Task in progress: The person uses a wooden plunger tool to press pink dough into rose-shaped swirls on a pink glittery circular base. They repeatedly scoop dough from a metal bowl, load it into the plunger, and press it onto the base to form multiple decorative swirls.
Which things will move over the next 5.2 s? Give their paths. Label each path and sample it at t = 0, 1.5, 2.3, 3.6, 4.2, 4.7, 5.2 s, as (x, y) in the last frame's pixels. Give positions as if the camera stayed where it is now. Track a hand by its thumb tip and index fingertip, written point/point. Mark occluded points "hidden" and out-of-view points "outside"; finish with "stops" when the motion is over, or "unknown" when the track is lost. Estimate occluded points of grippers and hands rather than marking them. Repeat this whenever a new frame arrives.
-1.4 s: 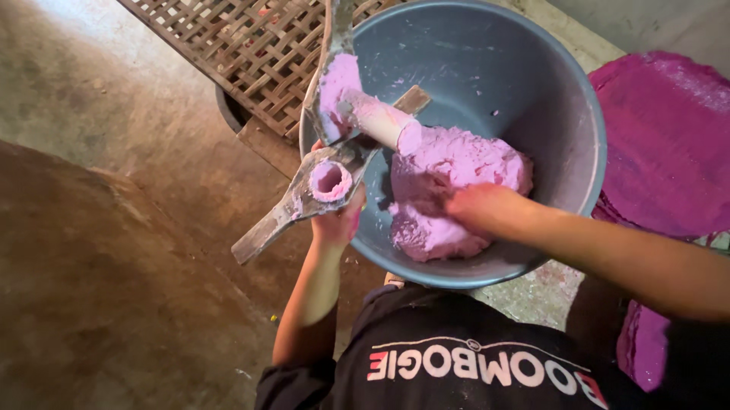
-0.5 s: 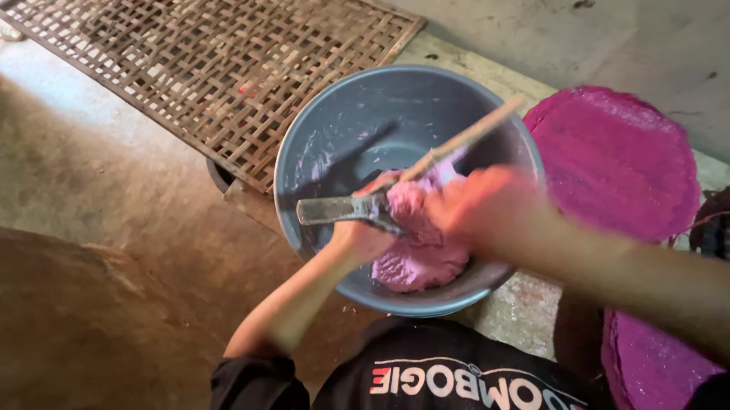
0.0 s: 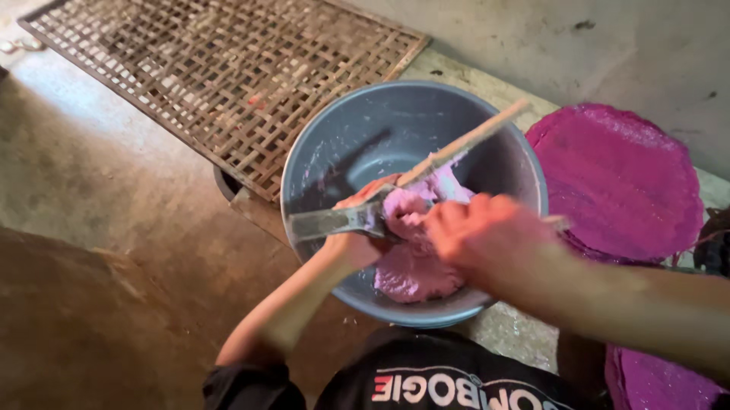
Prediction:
wooden dough press with plunger: (397, 205) (351, 159) (691, 346) outside outside outside outside
small wooden spatula: (502, 223) (428, 222) hidden (590, 254) stops
left hand: (413, 226)/(411, 199) (375, 176)/(357, 147) (611, 354)/(614, 329) outside outside outside outside
right hand: (468, 236)/(459, 222) (431, 231)/(425, 210) outside outside outside outside outside

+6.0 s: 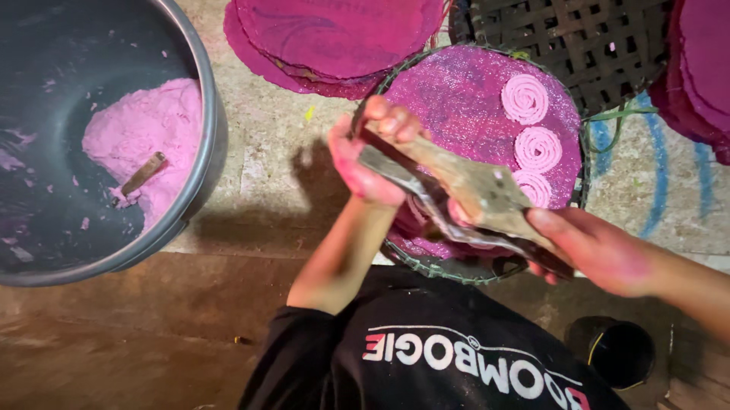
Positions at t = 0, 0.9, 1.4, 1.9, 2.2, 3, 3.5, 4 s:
wooden dough press with plunger: (470, 199) (435, 141) (467, 205) (494, 163) (475, 155) (516, 191) (515, 148) (513, 139)
left hand: (340, 118)/(375, 121) (312, 62)/(344, 66) (347, 125)/(379, 126) (379, 47)/(417, 56) (324, 7)/(378, 26) (424, 83)/(456, 88) (422, 43)/(458, 51) (438, 148)/(456, 132)
right hand: (533, 211)/(531, 259) (486, 156)/(486, 196) (523, 214)/(519, 262) (560, 181)/(540, 237) (556, 187)/(523, 240) (577, 209)/(554, 258) (568, 175)/(552, 215) (563, 173)/(543, 200)

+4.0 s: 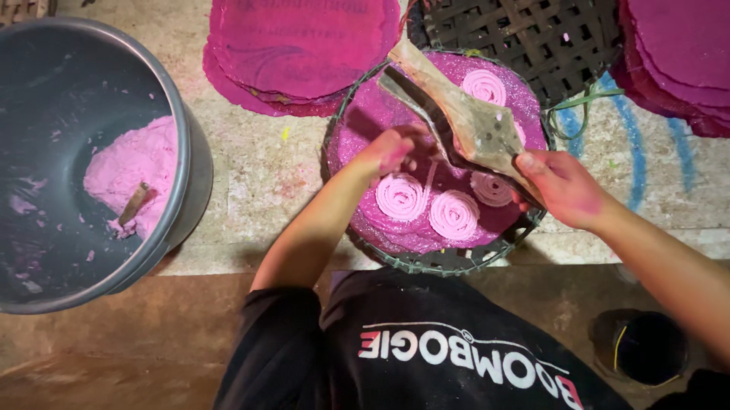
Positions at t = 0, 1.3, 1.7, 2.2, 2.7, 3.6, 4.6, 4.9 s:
wooden dough press with plunger: (473, 131) (615, 170) (654, 170) (620, 166) (497, 168) (475, 139) (475, 106) (453, 145)
left hand: (413, 148)/(429, 133) (211, 126)/(227, 117) (187, 175)/(177, 169) (394, 188)/(409, 163) (387, 84)/(452, 65) (381, 72)/(403, 85) (381, 34)/(405, 51) (351, 72)/(377, 86)
right hand: (523, 157)/(511, 186) (652, 228)/(580, 210) (686, 234)/(608, 217) (651, 229)/(580, 212) (552, 177)/(527, 219) (519, 150)/(517, 178) (523, 119)/(523, 139) (505, 153)/(502, 188)

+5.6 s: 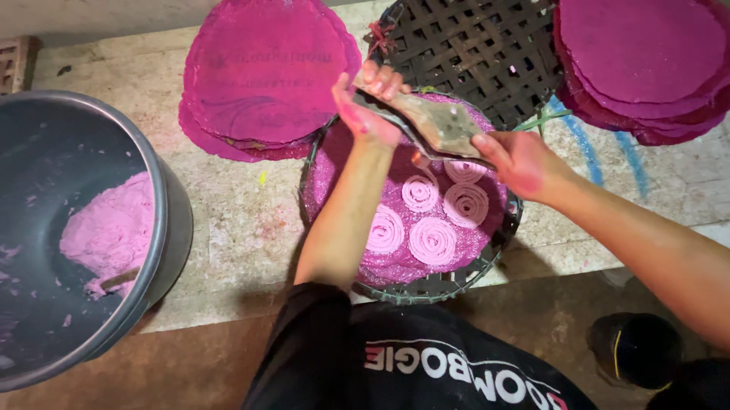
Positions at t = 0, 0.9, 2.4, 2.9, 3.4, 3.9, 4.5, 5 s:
wooden dough press with plunger: (433, 129) (480, 165) (547, 166) (613, 191) (496, 196) outside outside outside
left hand: (345, 73)/(365, 86) (389, 97)/(414, 108) (456, 183)/(460, 173) (446, 175)/(459, 173) (491, 219)/(512, 181) outside outside outside
right hand: (477, 139)/(480, 151) (528, 175)/(538, 215) (586, 210)/(550, 224) (635, 240)/(579, 238) (575, 259)/(580, 221) outside outside (2, 310)/outside

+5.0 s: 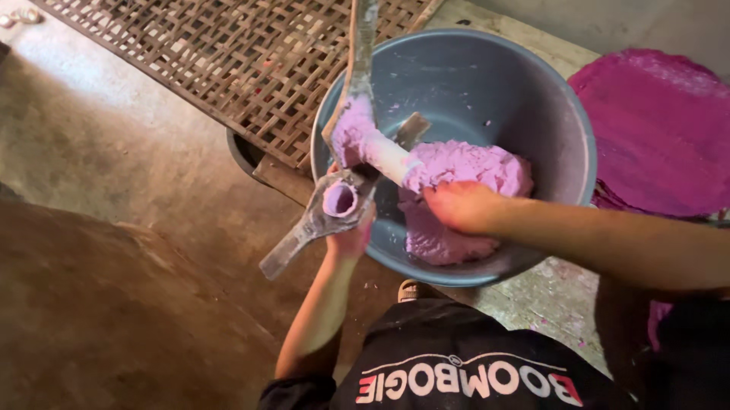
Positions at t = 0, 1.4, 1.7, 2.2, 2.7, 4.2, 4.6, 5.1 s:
wooden dough press with plunger: (351, 171) (428, 164) (390, 172) (384, 168) (363, 136) (698, 289) outside outside
small wooden spatula: hidden hidden (510, 185) (498, 185) (497, 162) (448, 219) stops
round woven tray with glittery pink mat: (673, 325) (673, 325) (673, 325) (673, 325) (673, 325) (673, 325) (673, 325) (717, 315)
left hand: (373, 198)/(350, 168) (437, 188)/(439, 151) (403, 180)/(419, 160) (404, 182)/(390, 137) (396, 147)/(376, 114) (623, 290)/(632, 260) outside outside
right hand: (442, 209)/(434, 195) (503, 184)/(489, 167) (557, 212)/(529, 186) (542, 211)/(525, 189) (545, 199)/(519, 169) outside outside outside

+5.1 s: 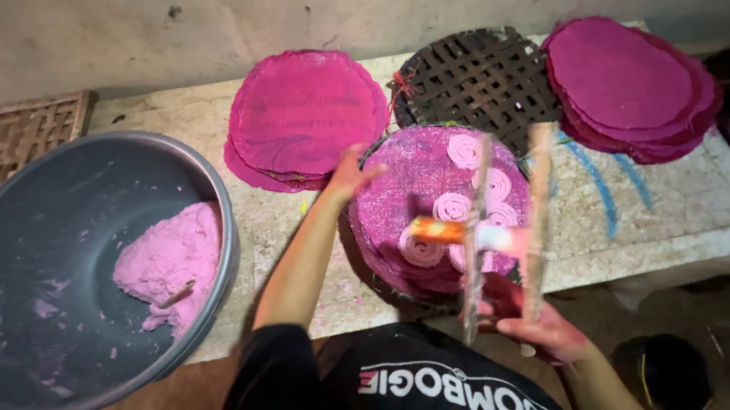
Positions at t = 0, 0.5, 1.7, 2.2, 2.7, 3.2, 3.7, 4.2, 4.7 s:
wooden dough press with plunger: (502, 237) (551, 229) (452, 185) (439, 176) (439, 172) (424, 181) (428, 153) (446, 178) (413, 150)
left hand: (384, 177)/(376, 154) (353, 240)/(342, 222) (372, 125)/(387, 117) (363, 120)/(374, 119) (361, 115)/(372, 116) (344, 115)/(357, 117) (349, 89)/(363, 92) (361, 111)/(376, 113) (334, 86)/(349, 89)
right hand: (501, 332)/(476, 279) (523, 302)/(512, 252) (500, 204)/(485, 233) (473, 191)/(465, 212) (479, 191)/(473, 219) (471, 199)/(460, 225) (465, 176)/(457, 198) (491, 199)/(498, 229) (453, 172)/(456, 199)

